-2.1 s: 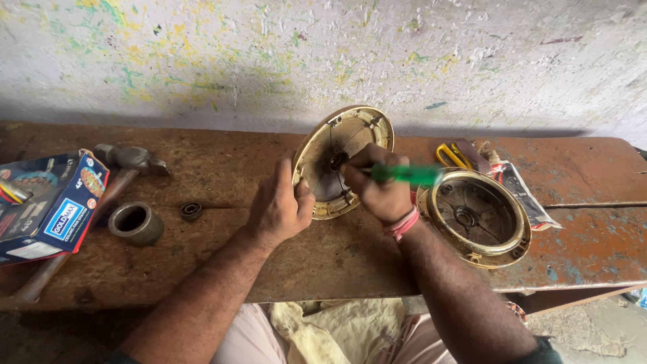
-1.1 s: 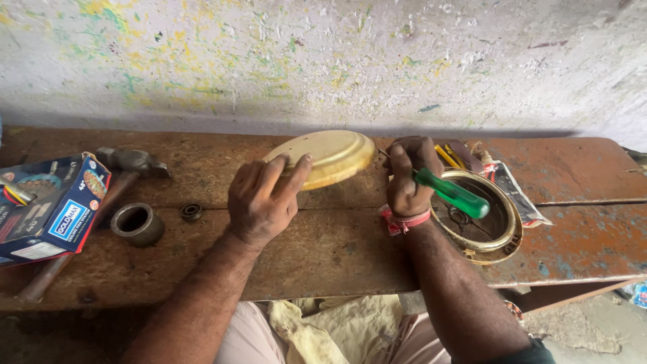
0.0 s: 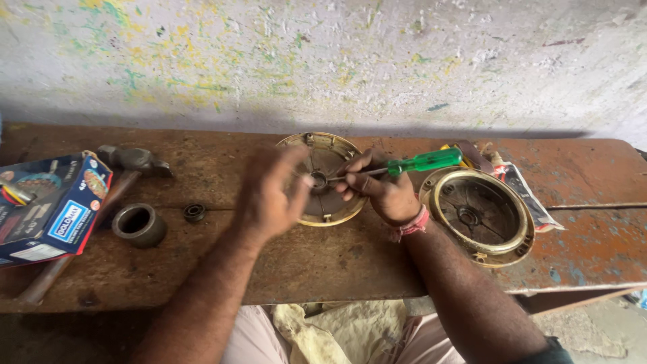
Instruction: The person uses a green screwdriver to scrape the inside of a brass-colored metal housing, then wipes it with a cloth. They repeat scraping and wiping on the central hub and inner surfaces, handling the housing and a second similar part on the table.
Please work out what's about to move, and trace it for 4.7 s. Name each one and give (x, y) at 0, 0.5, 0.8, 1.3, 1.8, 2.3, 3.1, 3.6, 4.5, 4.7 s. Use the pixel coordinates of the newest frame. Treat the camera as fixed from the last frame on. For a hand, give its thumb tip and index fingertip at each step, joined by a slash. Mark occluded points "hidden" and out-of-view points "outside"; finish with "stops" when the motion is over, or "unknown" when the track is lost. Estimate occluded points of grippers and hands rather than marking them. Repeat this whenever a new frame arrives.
brass-colored ribbed round housing: (319, 179) (319, 179) (319, 179) (319, 179) (319, 179) (320, 184) (317, 190) stops
green-handled screwdriver: (396, 167) (394, 171) (439, 164) (390, 179) (444, 146) (358, 174) stops
pale yellow cloth: (339, 332) (339, 332) (339, 332) (339, 332) (339, 332) (339, 332) (339, 332) (425, 326) (377, 288) (375, 305)
left hand: (311, 176)/(309, 153) (318, 181)/(308, 187) (235, 138)/(219, 143) (331, 192)/(320, 179) (258, 156)/(249, 131) (274, 161)/(270, 156) (274, 166)/(274, 155) (275, 174)/(281, 152) stops
right hand: (356, 176)/(358, 173) (363, 176)/(355, 177) (404, 144)/(400, 143) (354, 185)/(360, 181) (415, 137)/(418, 147) (389, 170)/(406, 147) (383, 328)/(382, 320) (497, 216)/(491, 219) (325, 186)/(329, 188) (370, 192)/(370, 186)

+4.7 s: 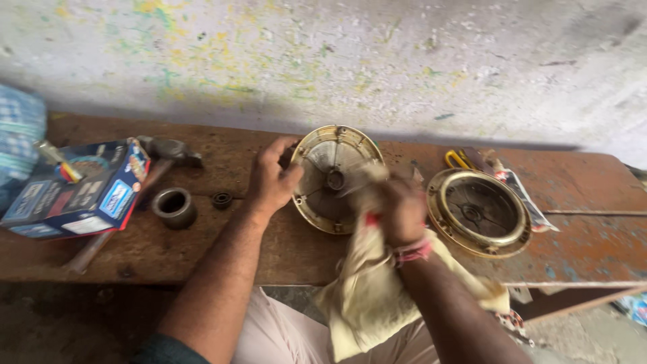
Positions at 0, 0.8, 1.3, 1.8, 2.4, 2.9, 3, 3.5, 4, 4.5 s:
brass-colored ribbed round housing: (337, 179) (332, 173) (327, 174) (345, 183) (342, 187) (349, 191) (343, 192) (345, 192) (304, 132) (317, 166)
pale yellow cloth: (382, 278) (346, 264) (336, 260) (338, 264) (352, 260) (350, 267) (349, 266) (342, 270) (383, 323) (349, 317)
left hand: (299, 161)/(301, 141) (293, 161)/(294, 142) (303, 163)/(305, 150) (303, 164)/(304, 157) (304, 168)/(306, 160) (305, 169)/(308, 161) (305, 171)/(307, 165) (301, 169)/(305, 161) (260, 138)/(264, 139) (273, 149)/(275, 143)
right hand: (380, 180)/(380, 174) (333, 188)/(348, 188) (354, 149)/(360, 150) (318, 182)/(312, 176) (342, 170)/(340, 166) (332, 227)/(329, 222) (344, 190)/(341, 193) (318, 205)/(312, 201) (393, 327)/(385, 322) (464, 239)/(459, 216)

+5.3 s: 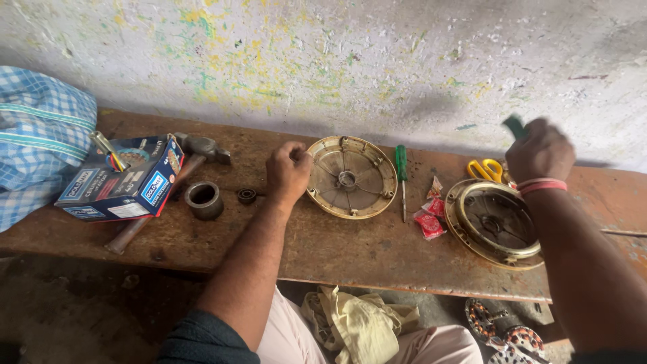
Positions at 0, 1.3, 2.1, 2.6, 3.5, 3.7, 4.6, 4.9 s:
small brown-green sandpaper piece: (516, 127) (337, 157) hidden hidden hidden hidden hidden hidden
left hand: (306, 152)/(302, 147) (332, 161)/(333, 158) (310, 159)/(304, 151) (312, 158)/(308, 154) (311, 161)/(307, 156) (313, 162)/(309, 155) stops
right hand: (514, 126)/(522, 138) (341, 177)/(342, 163) (321, 186)/(322, 178) (330, 198)/(325, 193) (326, 201)/(329, 198) (329, 195)/(331, 191) stops

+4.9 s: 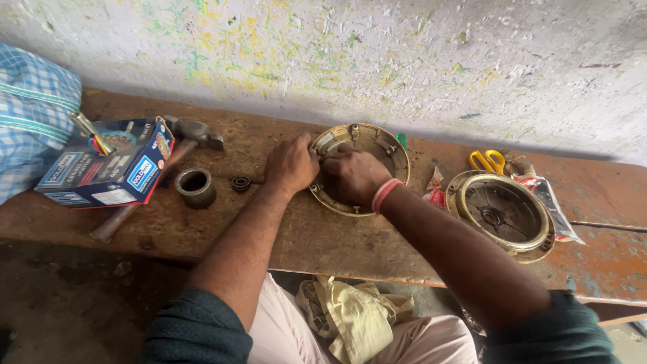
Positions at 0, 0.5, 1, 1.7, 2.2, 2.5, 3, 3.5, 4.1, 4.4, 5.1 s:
brass-colored ribbed round housing: (358, 170) (358, 170) (361, 170) (360, 168) (361, 165) (352, 170) (355, 161) (352, 170) (357, 176) (354, 178) (355, 183)
left hand: (313, 153)/(310, 143) (314, 155)/(310, 143) (314, 152)/(311, 147) (316, 151)/(311, 147) (348, 137)/(357, 94) (316, 149)/(341, 118) (315, 153)/(327, 117) (314, 148)/(315, 123) (325, 145)/(321, 142) (325, 146)/(322, 144) (328, 149)/(327, 147)
right hand: (329, 181)/(333, 178) (326, 181)/(322, 179) (337, 185)/(337, 191) (336, 188)/(345, 183) (355, 203)/(340, 187) (358, 200)/(342, 191) (340, 188)/(340, 183) (347, 200)/(346, 202) (323, 183)/(328, 180) (326, 188)/(321, 175) (336, 187)/(328, 179)

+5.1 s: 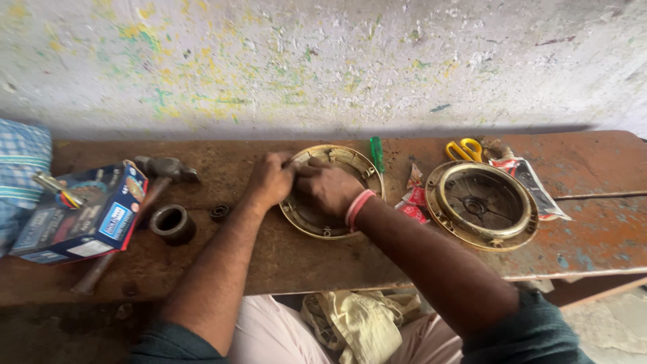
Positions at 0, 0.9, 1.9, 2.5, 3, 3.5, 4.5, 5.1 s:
right hand: (310, 198)/(301, 193) (306, 200)/(302, 197) (301, 203)/(304, 202) (301, 205)/(303, 202) (294, 209)/(298, 208) (301, 202)/(296, 194) (295, 211)/(296, 206) (301, 210)/(308, 206)

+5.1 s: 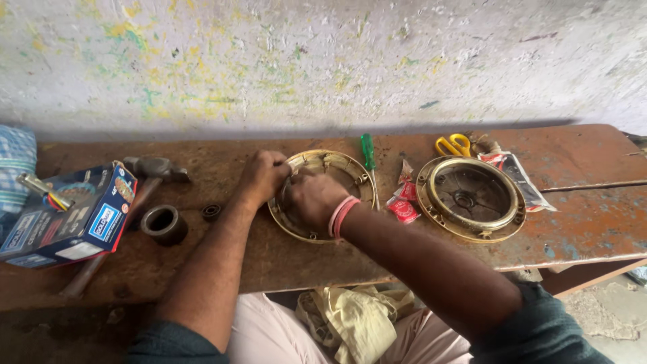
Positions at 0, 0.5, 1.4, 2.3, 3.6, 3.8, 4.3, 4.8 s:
left hand: (289, 164)/(289, 166) (288, 165)/(288, 165) (289, 167)/(289, 166) (290, 168)/(289, 168) (287, 161)/(289, 166) (284, 168)/(278, 180) (293, 170)/(295, 165) (291, 171)/(294, 167)
right hand: (294, 209)/(300, 205) (302, 193)/(295, 189) (291, 209)/(289, 202) (289, 206)/(292, 208) (343, 188)/(340, 181) (348, 186)/(346, 183) (295, 207)/(290, 197) (295, 212)/(286, 203)

